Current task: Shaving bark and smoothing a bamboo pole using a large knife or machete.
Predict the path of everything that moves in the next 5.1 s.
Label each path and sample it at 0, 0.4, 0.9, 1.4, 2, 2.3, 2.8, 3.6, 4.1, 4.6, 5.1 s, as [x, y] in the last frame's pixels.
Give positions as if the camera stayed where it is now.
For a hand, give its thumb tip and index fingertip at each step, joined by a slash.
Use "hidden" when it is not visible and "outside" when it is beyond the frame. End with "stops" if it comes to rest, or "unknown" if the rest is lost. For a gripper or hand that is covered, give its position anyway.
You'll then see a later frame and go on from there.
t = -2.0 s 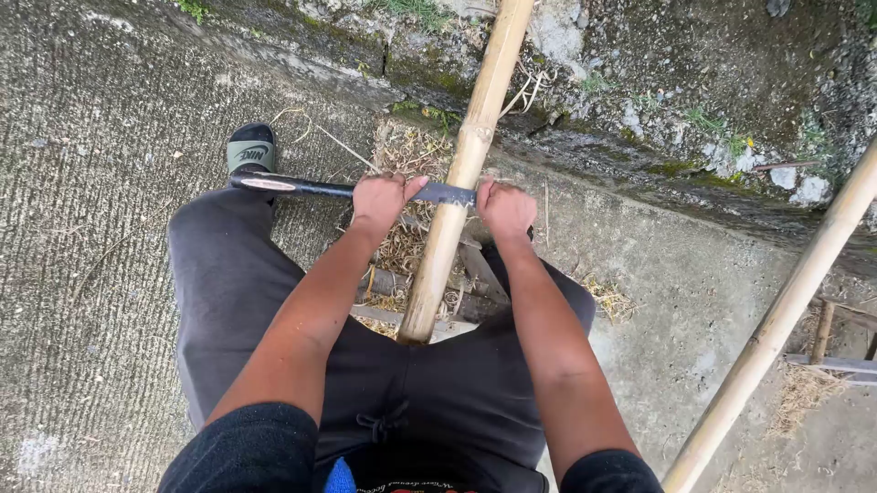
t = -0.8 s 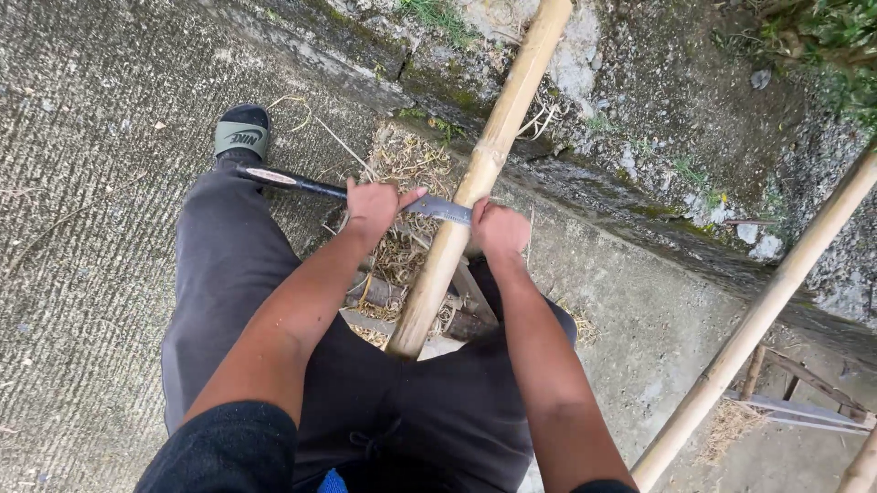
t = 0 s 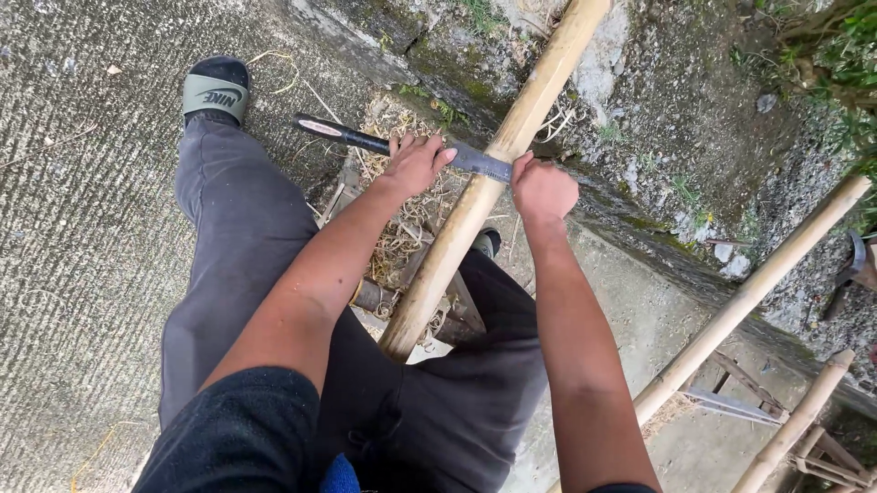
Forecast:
long knife with black handle: [384, 147] [374, 167] [362, 186] [358, 199] [354, 207] [376, 174] [403, 138] [382, 178] [359, 220] [374, 175] [364, 188]
left hand: [452, 151]/[440, 148] [441, 183]/[427, 185] [427, 211]/[411, 208] [420, 230]/[404, 228] [414, 243]/[400, 237] [445, 206]/[427, 199] [474, 154]/[460, 150] [448, 203]/[436, 198] [420, 259]/[408, 251] [445, 206]/[428, 200] [432, 219]/[418, 209]
right hand: [528, 152]/[529, 180] [512, 193]/[511, 220] [497, 230]/[493, 255] [452, 264]/[481, 280] [441, 282]/[468, 299] [476, 239]/[503, 259] [510, 177]/[545, 194] [484, 231]/[514, 247] [451, 292]/[479, 307] [478, 235]/[506, 252] [467, 247]/[496, 265]

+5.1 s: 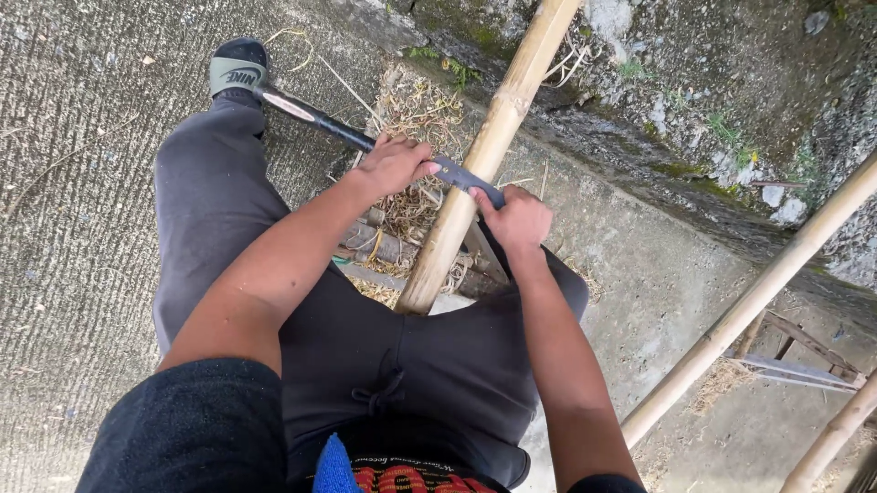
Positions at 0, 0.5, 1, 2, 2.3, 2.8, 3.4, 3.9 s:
long knife with black handle: [366, 142] [355, 172] [346, 178] [354, 154] [335, 178] [333, 188] [345, 183] [345, 175]
left hand: [437, 168]/[424, 161] [421, 206]/[413, 197] [413, 213]/[401, 207] [426, 200]/[417, 183] [418, 203]/[405, 187] [423, 210]/[404, 192] [436, 223]/[419, 198] [433, 212]/[410, 197]
right hand: [472, 192]/[506, 209] [453, 236]/[484, 249] [445, 246]/[474, 251] [463, 220]/[483, 233] [456, 219]/[478, 225] [456, 223]/[475, 228] [461, 234]/[476, 233] [462, 218]/[481, 225]

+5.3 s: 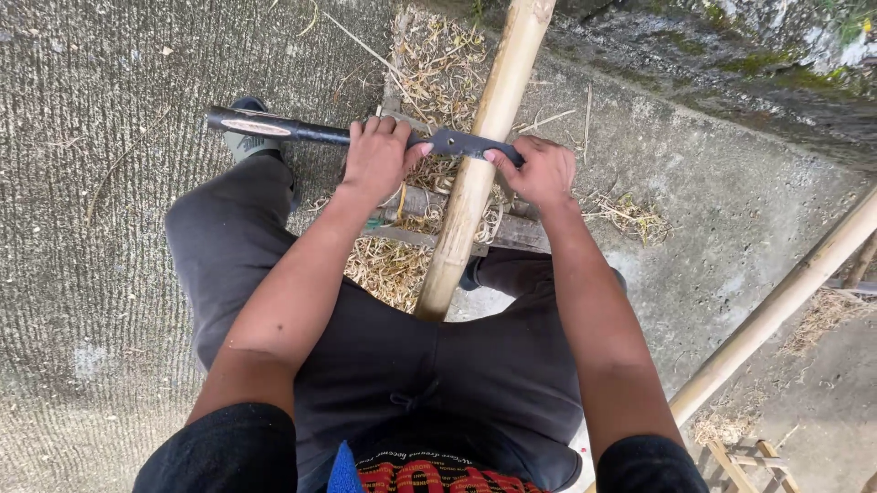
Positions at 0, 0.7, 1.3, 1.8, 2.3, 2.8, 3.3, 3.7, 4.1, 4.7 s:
long knife with black handle: [343, 137] [342, 154] [341, 137] [338, 162] [330, 179] [341, 150] [328, 211] [341, 154] [334, 171] [324, 184]
left hand: [427, 147]/[402, 137] [423, 178]/[402, 162] [425, 144]/[405, 131] [418, 180]/[407, 161] [414, 200]/[397, 188] [431, 165]/[407, 152] [411, 223]/[390, 208] [427, 164]/[405, 156] [418, 179]/[397, 169] [421, 212]/[391, 193]
right hand: [486, 154]/[516, 160] [473, 202]/[501, 210] [478, 158]/[507, 163] [467, 200]/[497, 210] [491, 190]/[494, 207] [513, 160]/[508, 184] [488, 226]/[487, 246] [510, 150]/[509, 176] [501, 175]/[500, 199] [498, 203]/[494, 223]

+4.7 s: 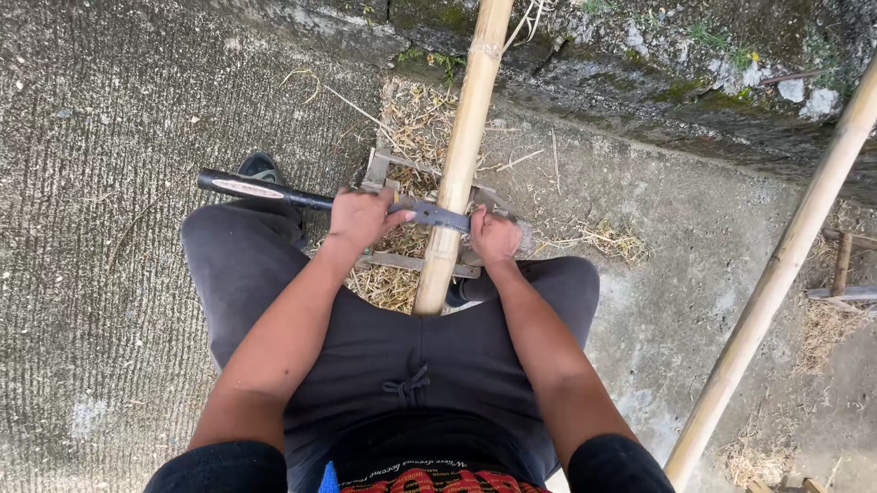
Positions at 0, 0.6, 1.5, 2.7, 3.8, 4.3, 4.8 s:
long knife with black handle: [326, 203] [339, 146] [337, 147] [332, 186] [329, 203] [332, 200] [323, 216]
left hand: [411, 216]/[384, 206] [423, 156]/[388, 159] [418, 162]/[384, 155] [411, 197]/[377, 195] [408, 220]/[379, 208] [413, 222]/[381, 211] [399, 232]/[367, 222]
right hand: [480, 206]/[480, 226] [499, 145]/[498, 169] [494, 152]/[492, 175] [487, 180]/[489, 200] [484, 212]/[483, 232] [485, 229]/[484, 246] [476, 231]/[478, 251]

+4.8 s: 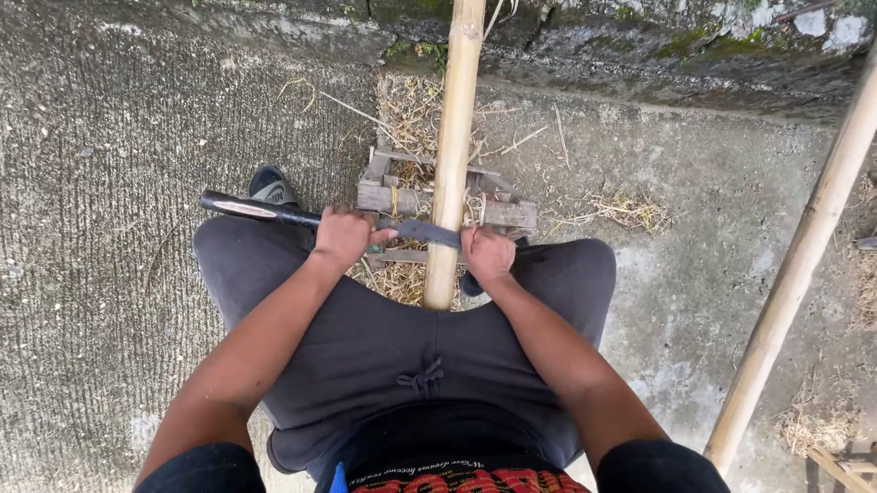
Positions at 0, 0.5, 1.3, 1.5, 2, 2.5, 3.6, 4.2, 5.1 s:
long knife with black handle: [315, 220] [316, 214] [320, 225] [318, 222] [317, 222] [313, 227] [317, 239] [315, 220] [305, 206]
right hand: [469, 222]/[474, 241] [466, 181]/[473, 201] [465, 197]/[473, 215] [461, 183]/[471, 200] [457, 181]/[467, 200] [459, 207]/[468, 223] [464, 211]/[473, 224] [457, 201]/[466, 218] [468, 200]/[463, 211]

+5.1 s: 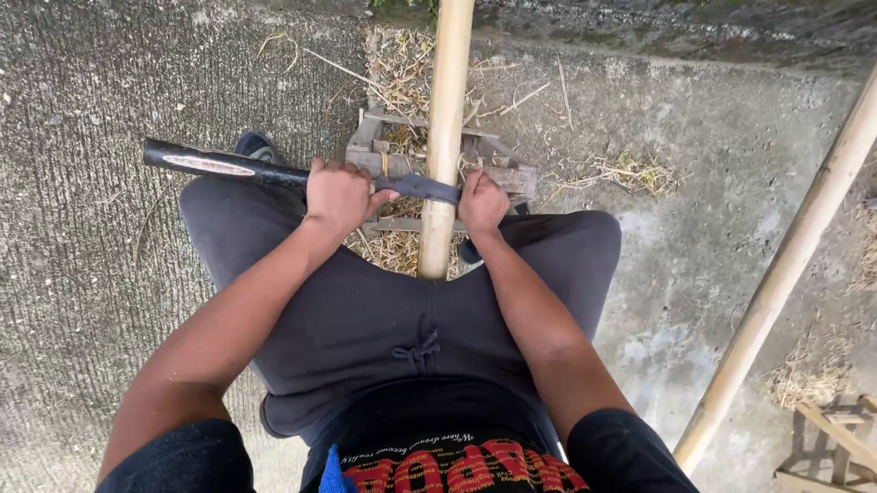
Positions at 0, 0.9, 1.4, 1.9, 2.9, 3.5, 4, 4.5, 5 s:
long knife with black handle: [302, 178] [302, 184] [300, 174] [295, 185] [303, 190] [301, 172] [303, 68] [289, 107] [288, 78]
left hand: [395, 196]/[357, 185] [395, 206]/[362, 188] [389, 196]/[357, 189] [385, 203]/[359, 180] [392, 204]/[364, 183] [400, 186]/[363, 183] [408, 106]/[361, 100] [397, 128]/[351, 117] [398, 99]/[355, 93]
right hand: [475, 168]/[469, 179] [477, 171]/[475, 184] [478, 158]/[472, 179] [471, 173]/[467, 190] [473, 182]/[472, 200] [473, 168]/[479, 173] [473, 130]/[484, 118] [465, 148]/[476, 140] [465, 111]/[474, 105]

